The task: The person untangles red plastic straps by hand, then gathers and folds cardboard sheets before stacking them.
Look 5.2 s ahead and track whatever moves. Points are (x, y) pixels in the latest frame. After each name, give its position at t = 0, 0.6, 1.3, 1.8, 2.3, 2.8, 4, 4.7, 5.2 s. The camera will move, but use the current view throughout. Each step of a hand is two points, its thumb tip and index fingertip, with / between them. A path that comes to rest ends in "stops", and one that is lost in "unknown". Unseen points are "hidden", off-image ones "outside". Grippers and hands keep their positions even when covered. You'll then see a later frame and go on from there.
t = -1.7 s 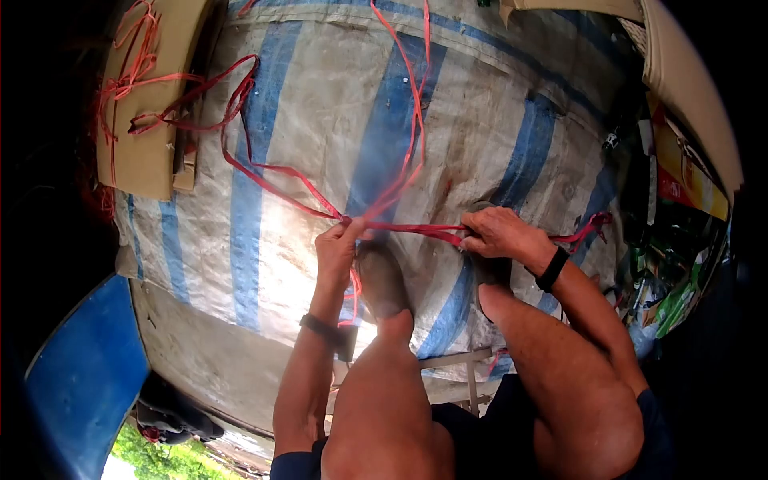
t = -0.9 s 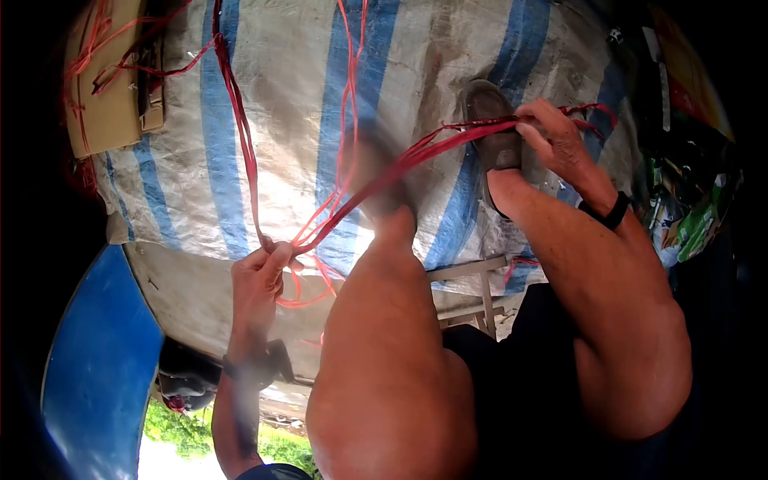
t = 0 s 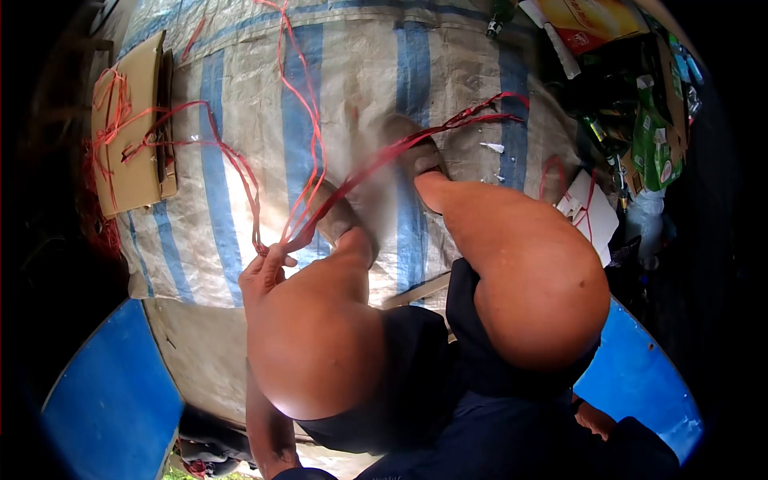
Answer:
knotted red plastic straps: (288, 244) (292, 256) (237, 262) (245, 299) (249, 319) (237, 347) (196, 358) (197, 287) (216, 234)
left hand: (277, 241)/(287, 259) (331, 262)/(341, 281) (223, 261)/(235, 276) (234, 302)/(248, 306) (237, 326)/(247, 339) (233, 351)/(243, 349) (183, 358)/(194, 361) (182, 283)/(194, 288) (196, 232)/(209, 234)
right hand: (460, 235)/(446, 181) (502, 246)/(488, 200) (477, 261)/(469, 200) (500, 269)/(491, 224) (517, 266)/(503, 210) (440, 344)/(434, 317) (519, 285)/(513, 275) (509, 273)/(504, 275) (581, 295)/(578, 300)

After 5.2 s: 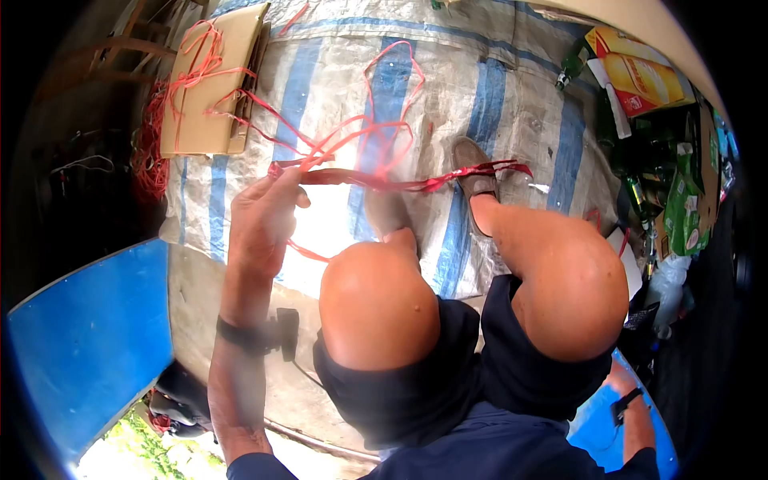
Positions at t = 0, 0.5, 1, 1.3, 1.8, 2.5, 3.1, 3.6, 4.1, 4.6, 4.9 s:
knotted red plastic straps: (305, 175) (344, 143) (336, 122) (320, 117) (320, 107) (332, 63) (363, 111) (365, 116) (359, 111) (359, 112) (367, 114)
left hand: (288, 167)/(298, 174) (327, 133)/(336, 145) (325, 135)/(334, 145) (313, 149)/(320, 160) (315, 143)/(322, 149) (345, 101)/(350, 112) (361, 116)/(367, 128) (357, 115)/(361, 125) (350, 112)/(358, 118) (355, 119)/(359, 128) (365, 122)/(366, 134)
right hand: (596, 343)/(592, 348) (439, 133)/(418, 80) (409, 75)/(423, 76) (412, 19)/(419, 15) outside outside (380, 91)/(376, 85) (373, 114)/(387, 106) (372, 116)/(367, 107) (426, 103)/(428, 101) (489, 95)/(508, 101)

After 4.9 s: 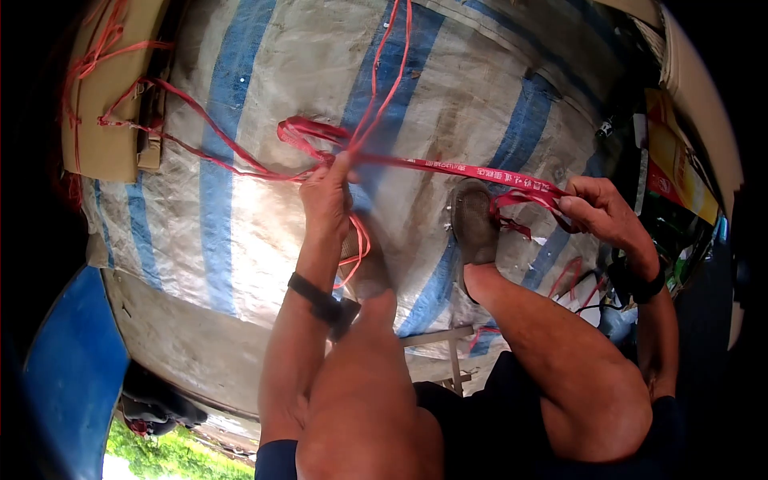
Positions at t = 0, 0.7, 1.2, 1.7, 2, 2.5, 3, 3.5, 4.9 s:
knotted red plastic straps: (355, 154) (385, 166) (339, 166) (369, 167) (372, 163) (349, 172) (370, 167) (367, 167) (353, 168)
left hand: (344, 149)/(345, 169) (380, 160)/(383, 177) (375, 162)/(377, 161) (378, 163)/(385, 178) (378, 162)/(386, 171) (377, 165)/(387, 171) (378, 162)/(385, 170) (381, 162)/(378, 184) (167, 179)/(172, 180)
right hand: (563, 202)/(578, 215) (548, 205)/(550, 190) (332, 157)/(338, 148) (265, 157)/(307, 146) (357, 141)/(357, 124) (167, 152)/(193, 145) (357, 106)/(354, 101) (384, 170)/(385, 163) (370, 165)/(379, 158)

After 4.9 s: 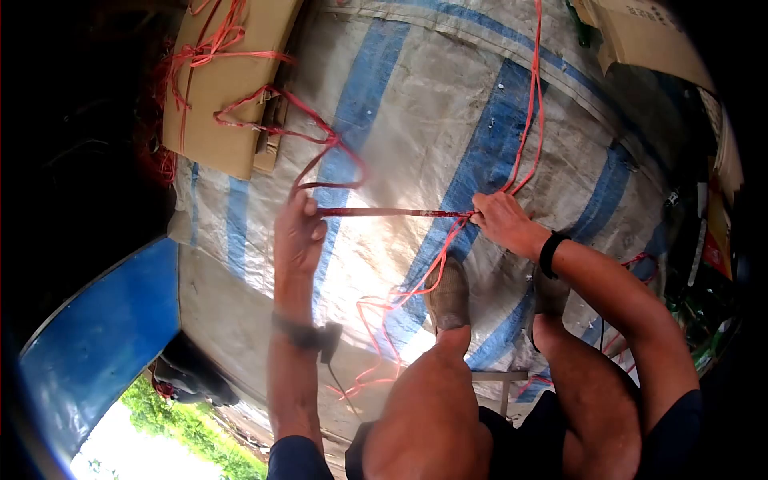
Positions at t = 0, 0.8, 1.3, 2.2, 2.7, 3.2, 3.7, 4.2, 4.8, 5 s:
knotted red plastic straps: (466, 216) (462, 220) (453, 230) (470, 217) (460, 219) stops
left hand: (296, 189)/(301, 191) (190, 260)/(198, 259) (269, 459)/(279, 419) (303, 244)/(299, 234) (343, 245)/(338, 235) (436, 376)/(435, 358) (464, 260)/(463, 258) (248, 198)/(245, 188) (325, 123)/(316, 114) (330, 118)/(332, 125)

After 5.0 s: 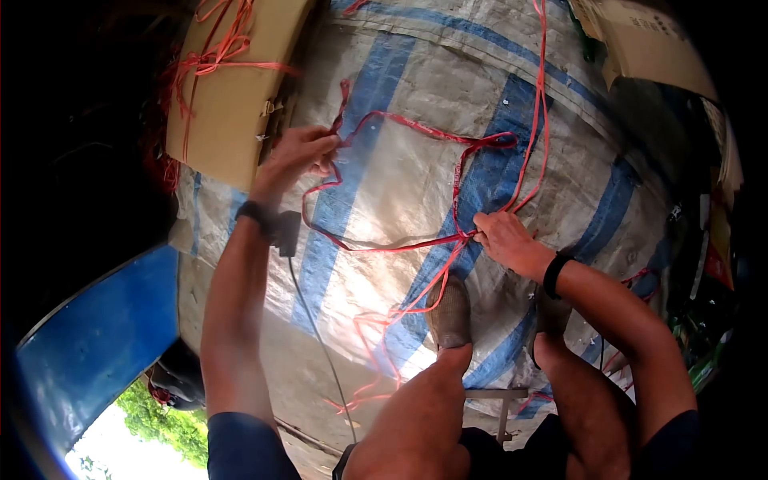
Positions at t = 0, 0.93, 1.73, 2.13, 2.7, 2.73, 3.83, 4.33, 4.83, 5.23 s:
knotted red plastic straps: (464, 238) (462, 234) (465, 233) (480, 226) (487, 235) (487, 236) (487, 231) stops
left hand: (333, 133)/(335, 140) (140, 122)/(141, 118) (375, 196)/(384, 167) (476, 240)/(479, 224) (476, 229)/(477, 228) (476, 229)/(477, 228) (472, 233)/(479, 224) (480, 234)/(480, 225) stops
right hand: (478, 233)/(484, 226) (477, 233)/(484, 227) (478, 231)/(487, 228) (479, 232)/(484, 227) (502, 249)/(506, 233) (502, 251)/(506, 234) (503, 235)/(508, 236) (505, 229)/(507, 231) (510, 230)/(512, 232) (519, 225)/(522, 228)

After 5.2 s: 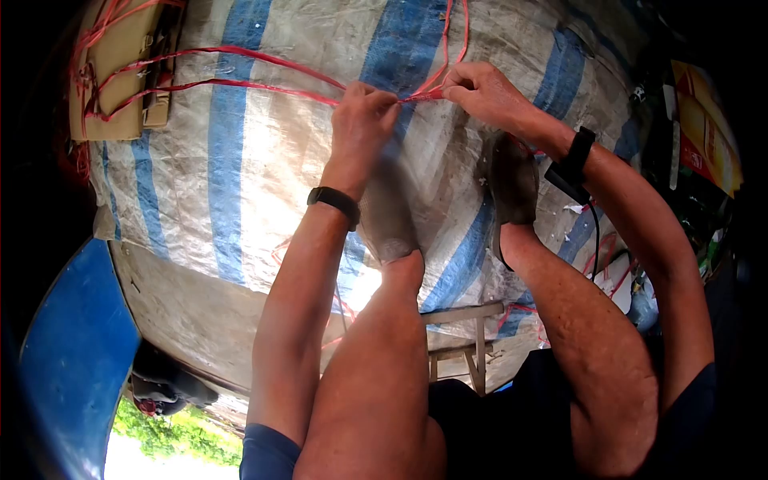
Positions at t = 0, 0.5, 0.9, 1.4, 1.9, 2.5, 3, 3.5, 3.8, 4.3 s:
left hand: (398, 103)/(395, 97) (397, 103)/(394, 98) (396, 99)/(393, 94) (397, 99)/(393, 95) (398, 100)/(393, 95) (398, 99)/(394, 94) (399, 100)/(395, 93) (395, 100)/(392, 94) (393, 101)/(391, 94) (384, 121)/(380, 91)
right hand: (449, 87)/(453, 92) (459, 106)/(464, 112) (482, 159)/(490, 154) (548, 151)/(546, 140) (567, 146)/(574, 160) (574, 156)/(577, 172) (587, 218)/(586, 229) (620, 258)/(617, 268) (610, 269)/(606, 276) (608, 293)/(612, 290)

